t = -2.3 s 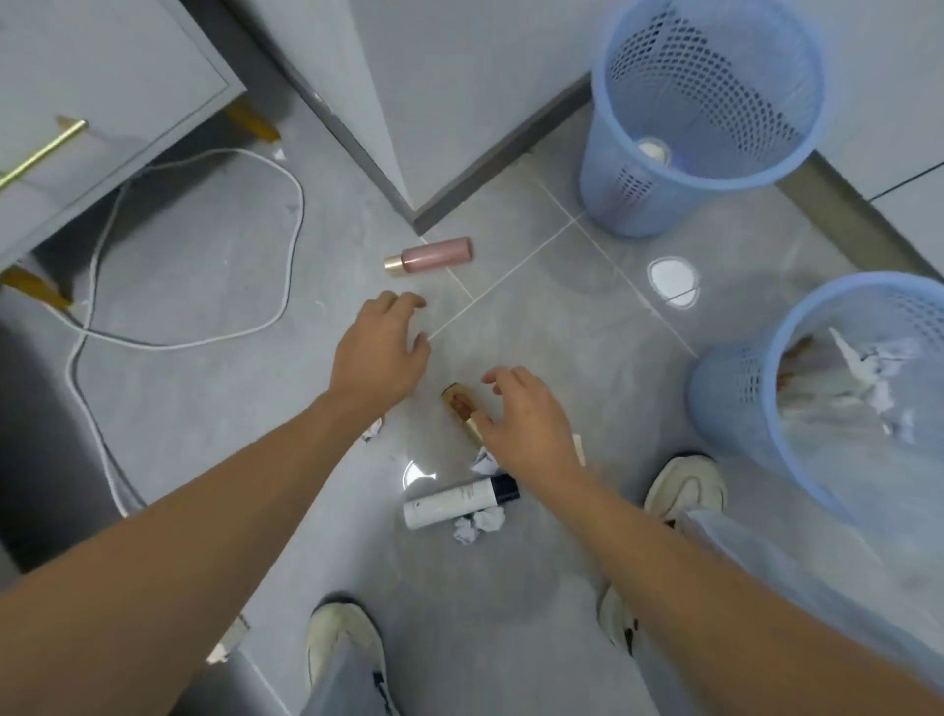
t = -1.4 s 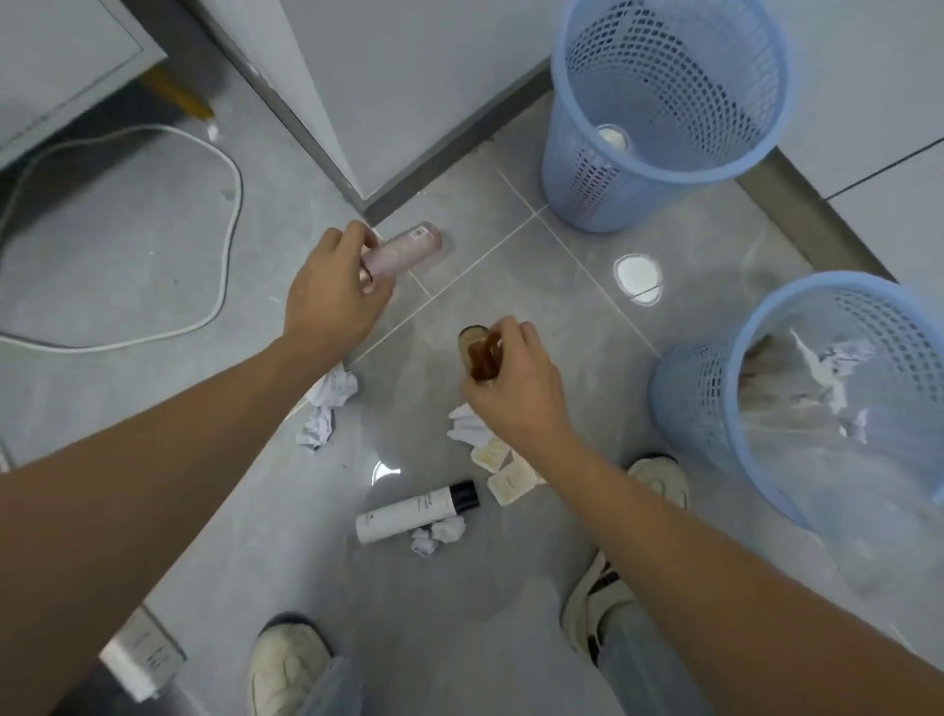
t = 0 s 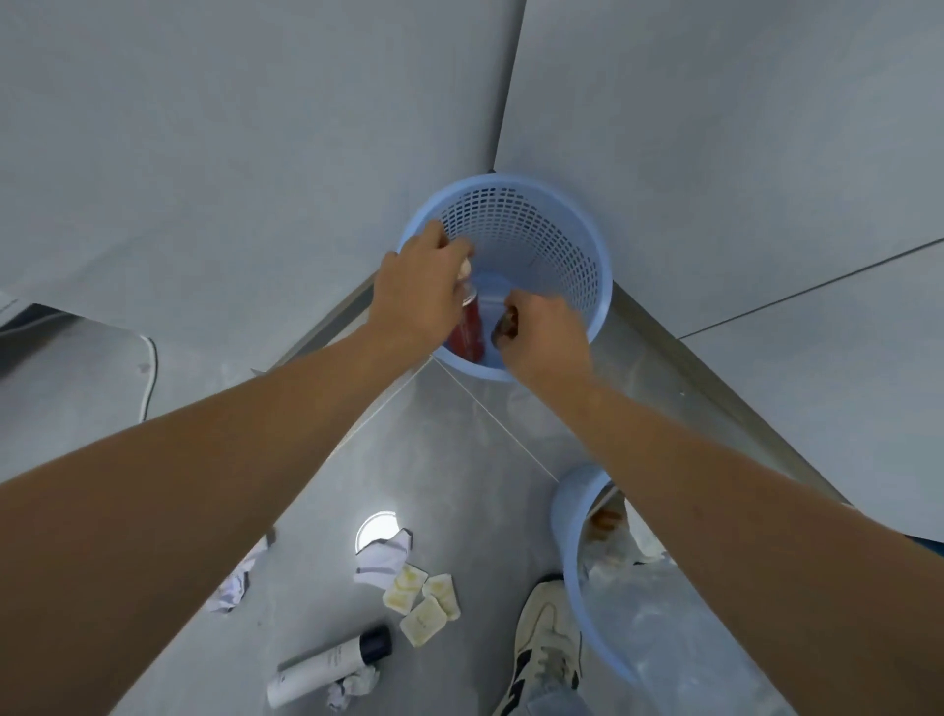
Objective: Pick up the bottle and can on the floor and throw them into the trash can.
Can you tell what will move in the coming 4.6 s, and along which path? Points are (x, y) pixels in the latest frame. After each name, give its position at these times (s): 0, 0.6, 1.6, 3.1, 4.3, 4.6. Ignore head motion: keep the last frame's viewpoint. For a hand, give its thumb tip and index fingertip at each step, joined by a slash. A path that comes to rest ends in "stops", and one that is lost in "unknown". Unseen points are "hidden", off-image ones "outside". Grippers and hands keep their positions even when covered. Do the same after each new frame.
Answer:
pink bottle with gold cap: (463, 272) (446, 293) stops
small amber bottle: (507, 323) (528, 322) hidden hidden hidden hidden
crumpled white paper with pointed tail: (257, 549) (257, 549) (240, 545) (569, 505) hidden hidden
folded crumpled white paper: (383, 559) (383, 559) (384, 547) (655, 535) hidden hidden
left hand: (460, 280)/(466, 246) (331, 348)/(332, 306) (205, 648)/(206, 623) (624, 656)/(594, 601) (302, 624)/(303, 597) (393, 614)/(404, 574)
right hand: (513, 332)/(516, 332) (453, 366)/(454, 355) (369, 612)/(359, 586) (676, 644)/(675, 649) (405, 619)/(390, 588) (442, 615)/(437, 588)

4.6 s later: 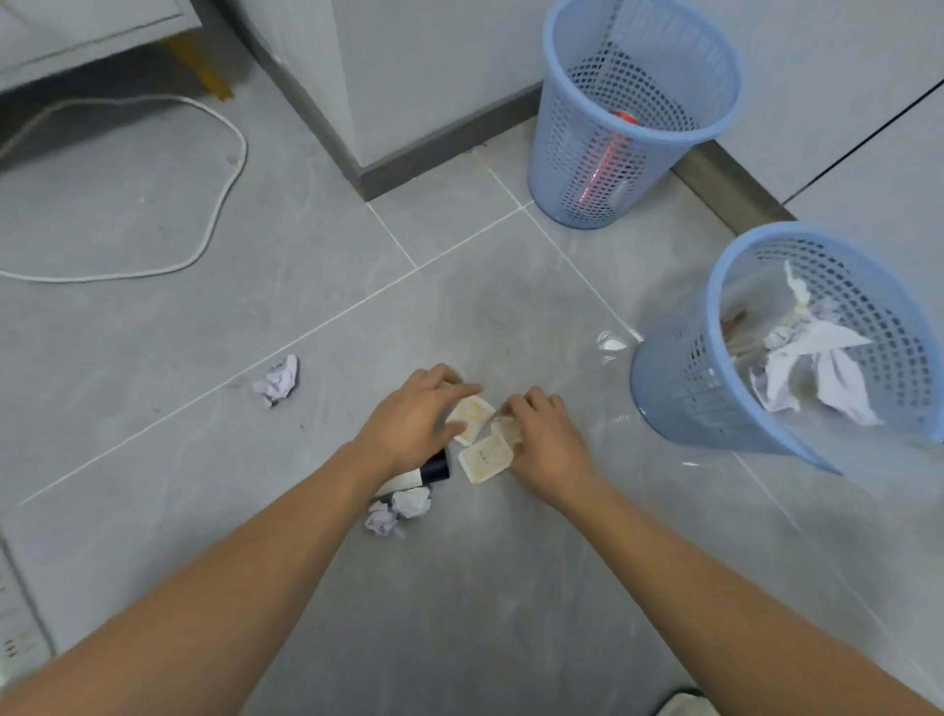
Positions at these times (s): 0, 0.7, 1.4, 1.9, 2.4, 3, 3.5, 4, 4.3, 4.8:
white spray can with black cap: (409, 477) (409, 477) (409, 477) (409, 477) (409, 477) (409, 477) (409, 477) (409, 477) (409, 477) (357, 391)
small white paper wads: (398, 509) (398, 509) (398, 509) (398, 509) (424, 507) (480, 449) (787, 292) hidden hidden hidden
beige square packet: (469, 418) (579, 275) hidden hidden hidden hidden hidden hidden hidden hidden
beige square packet: (507, 430) (642, 306) hidden hidden hidden hidden hidden hidden hidden hidden
beige square packet: (485, 459) (485, 459) (485, 459) (485, 459) (478, 462) (520, 429) (868, 275) hidden hidden hidden
left hand: (463, 427)/(480, 386) (605, 282)/(591, 273) (800, 267)/(800, 230) (497, 353)/(495, 339) (420, 542)/(424, 505) (480, 461)/(493, 445) (804, 313)/(829, 260) (728, 283)/(722, 240) (419, 315)/(427, 300) (285, 363)/(278, 344)
right hand: (512, 447)/(508, 420) (659, 314)/(664, 305) (845, 288)/(849, 260) (537, 382)/(529, 357) (499, 500)/(483, 461) (533, 447)/(538, 436) (905, 302)/(936, 299) (773, 276)/(782, 257) (482, 309)/(476, 285) (385, 403)/(373, 365)

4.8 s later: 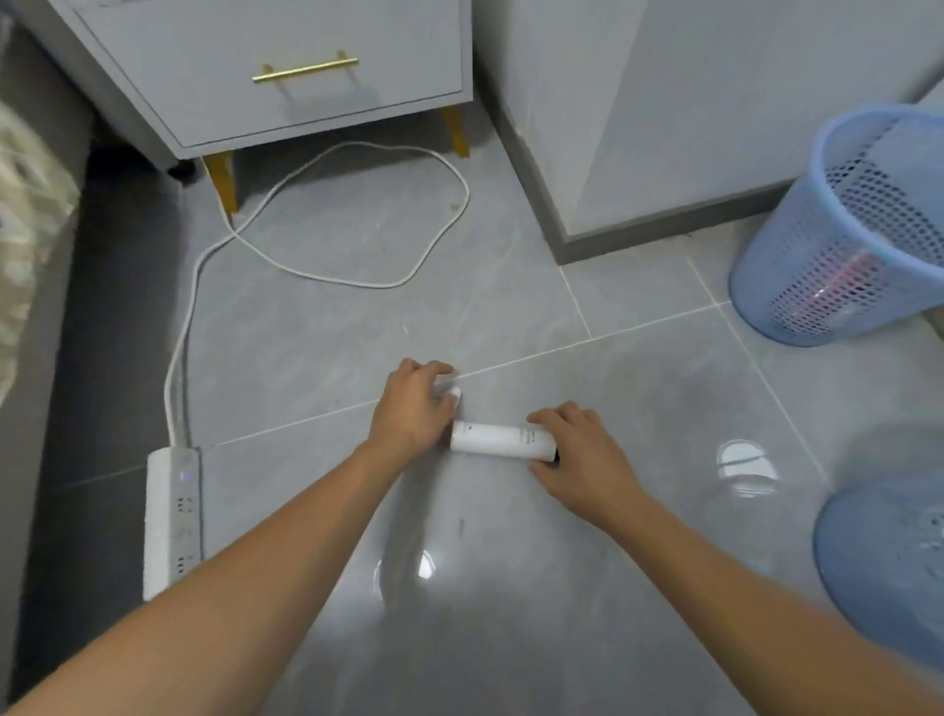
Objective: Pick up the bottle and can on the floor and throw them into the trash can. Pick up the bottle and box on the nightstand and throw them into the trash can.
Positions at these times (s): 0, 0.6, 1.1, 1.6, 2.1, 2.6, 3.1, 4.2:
white spray can with black cap: (504, 441) (577, 426) outside (844, 234) stops
crumpled white paper scrap: (448, 393) (512, 357) (679, 380) (723, 380) outside hidden hidden hidden
left hand: (454, 396)/(451, 375) (522, 366)/(523, 365) (692, 378)/(696, 379) (737, 386)/(760, 383) outside outside unknown
right hand: (533, 464)/(530, 422) (617, 447)/(630, 423) outside outside outside outside unknown

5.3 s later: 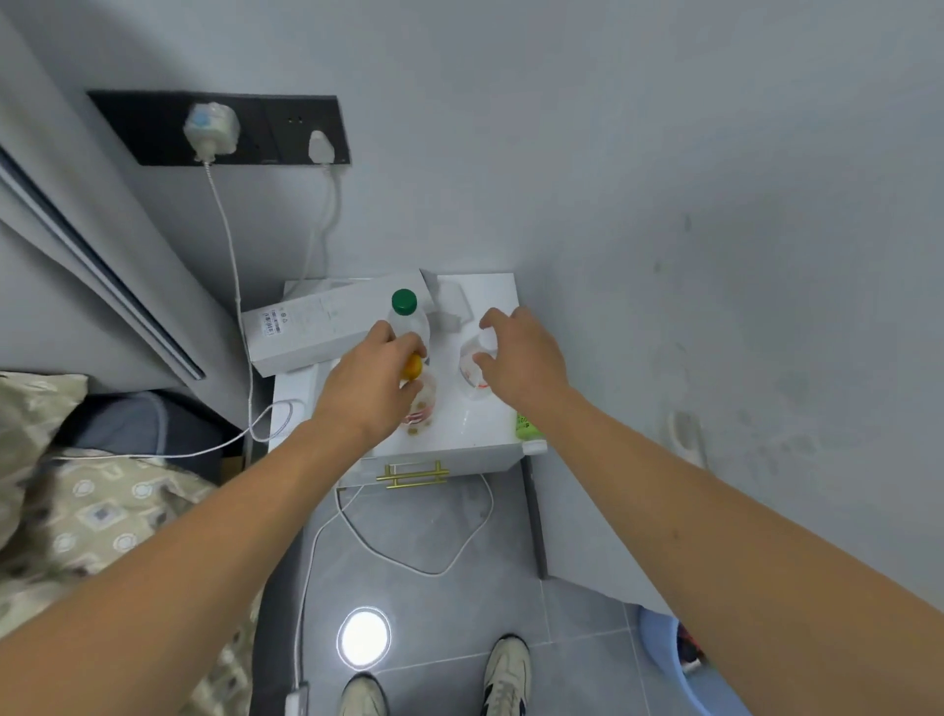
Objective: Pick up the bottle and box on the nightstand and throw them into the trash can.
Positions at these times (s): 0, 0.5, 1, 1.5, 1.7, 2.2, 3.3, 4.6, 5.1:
clear bottle with yellow cap and red label: (417, 396) (412, 550) outside outside outside (739, 696) (718, 674) stops
clear bottle with white cap: (476, 363) (486, 534) outside outside outside outside outside stops
clear bottle with green cap: (409, 319) (409, 319) (409, 319) (409, 319) (409, 319) (409, 319) (409, 319) (429, 360) (488, 649)
lime green bottle with white cap: (528, 427) (528, 427) (528, 427) (528, 427) (528, 427) (528, 427) (528, 427) (514, 392) outside
left hand: (423, 380)/(423, 353) (421, 528)/(406, 506) outside outside outside (728, 715)/(741, 692) outside (430, 343)/(425, 313) (527, 680)/(513, 671)
right hand: (480, 347)/(487, 324) (506, 530)/(522, 509) outside outside outside outside outside (510, 436)/(533, 408) outside/(628, 715)

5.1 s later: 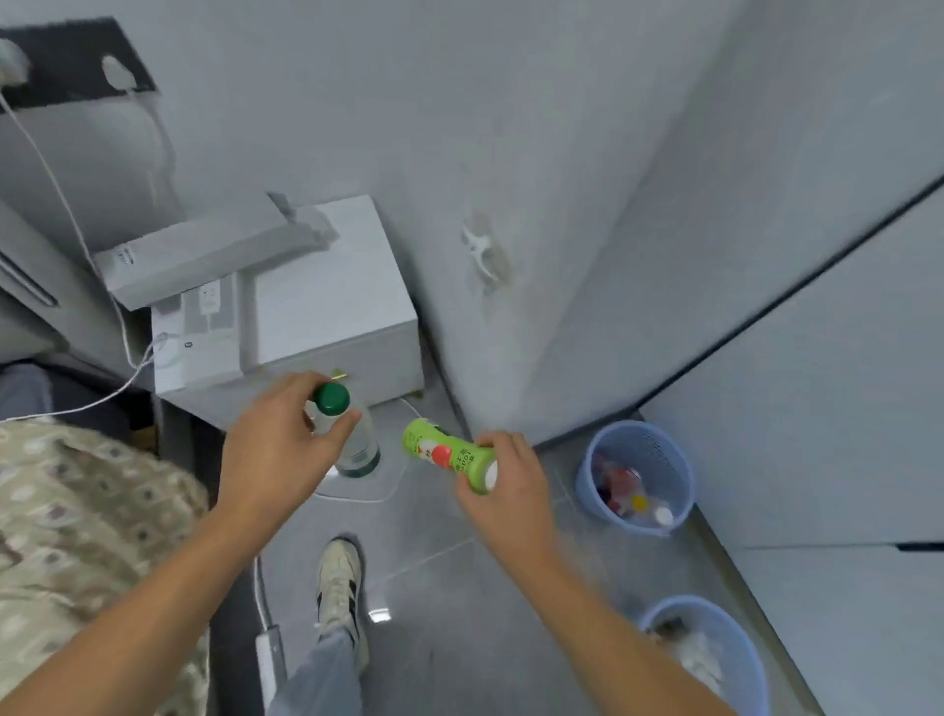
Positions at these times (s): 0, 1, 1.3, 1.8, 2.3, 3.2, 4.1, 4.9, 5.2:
clear bottle with green cap: (347, 431) (684, 491) (650, 464) (651, 488) stops
lime green bottle with white cap: (450, 453) (712, 530) (672, 493) (665, 499) (658, 505) stops
long white box with barcode label: (202, 250) (202, 250) (202, 250) (202, 250) (202, 250) (208, 237) (221, 247) (341, 440) (611, 660)
long grey box with power strip picture: (211, 325) (211, 325) (211, 325) (211, 325) (211, 325) (211, 311) (281, 306) (434, 492) outside
left hand: (357, 413)/(337, 401) (701, 513)/(700, 494) (661, 485)/(663, 463) (680, 474)/(673, 452) (467, 449)/(454, 417) (184, 248)/(167, 206) (275, 244)/(254, 197) (384, 479)/(345, 344) outside/(632, 575)
right hand: (460, 480)/(475, 451) (729, 550)/(756, 550) (677, 504)/(701, 502) (689, 486)/(698, 478) (526, 447)/(532, 422) (186, 329)/(209, 290) (263, 331)/(272, 281) (429, 551)/(450, 473) outside/(681, 686)

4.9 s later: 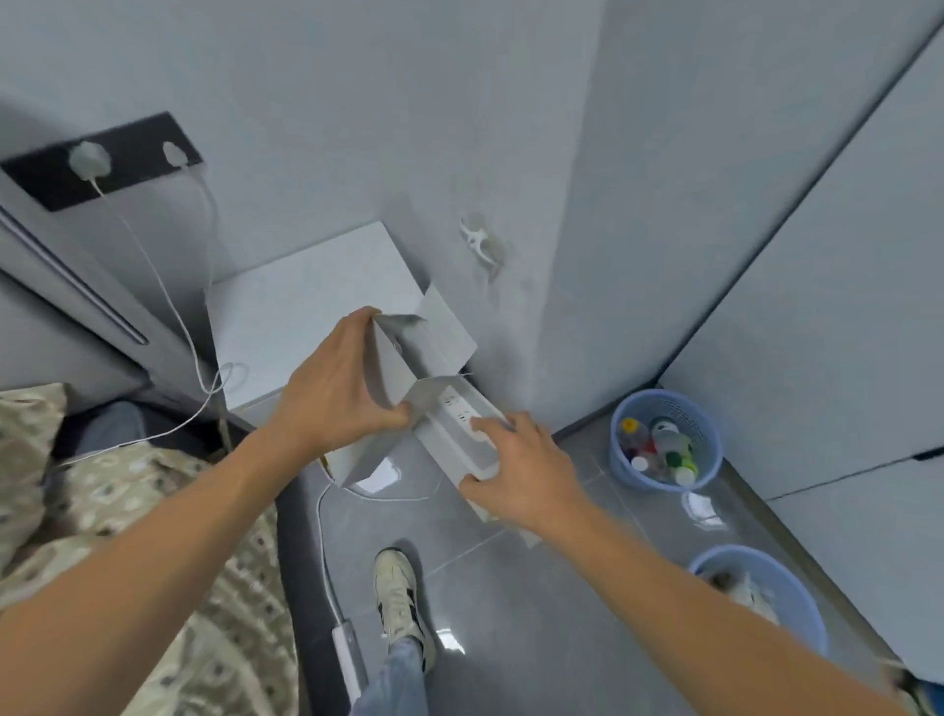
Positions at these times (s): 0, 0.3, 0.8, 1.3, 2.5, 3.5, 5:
long white box with barcode label: (383, 396) (626, 528) (813, 661) (716, 597) (668, 595) (589, 590) (812, 639)
long grey box with power strip picture: (465, 438) (702, 605) (913, 695) (844, 683) (781, 644) stops
left hand: (420, 410)/(377, 316) (653, 590)/(613, 440) (845, 649)/(843, 624) (779, 642)/(802, 637) (643, 604)/(645, 595) (590, 590)/(586, 552) (783, 645)/(789, 636)
right hand: (465, 478)/(475, 419) (683, 644)/(684, 551) outside/(901, 688) (832, 707)/(846, 690) (674, 643)/(682, 633) (610, 629)/(637, 614) (781, 646)/(809, 633)

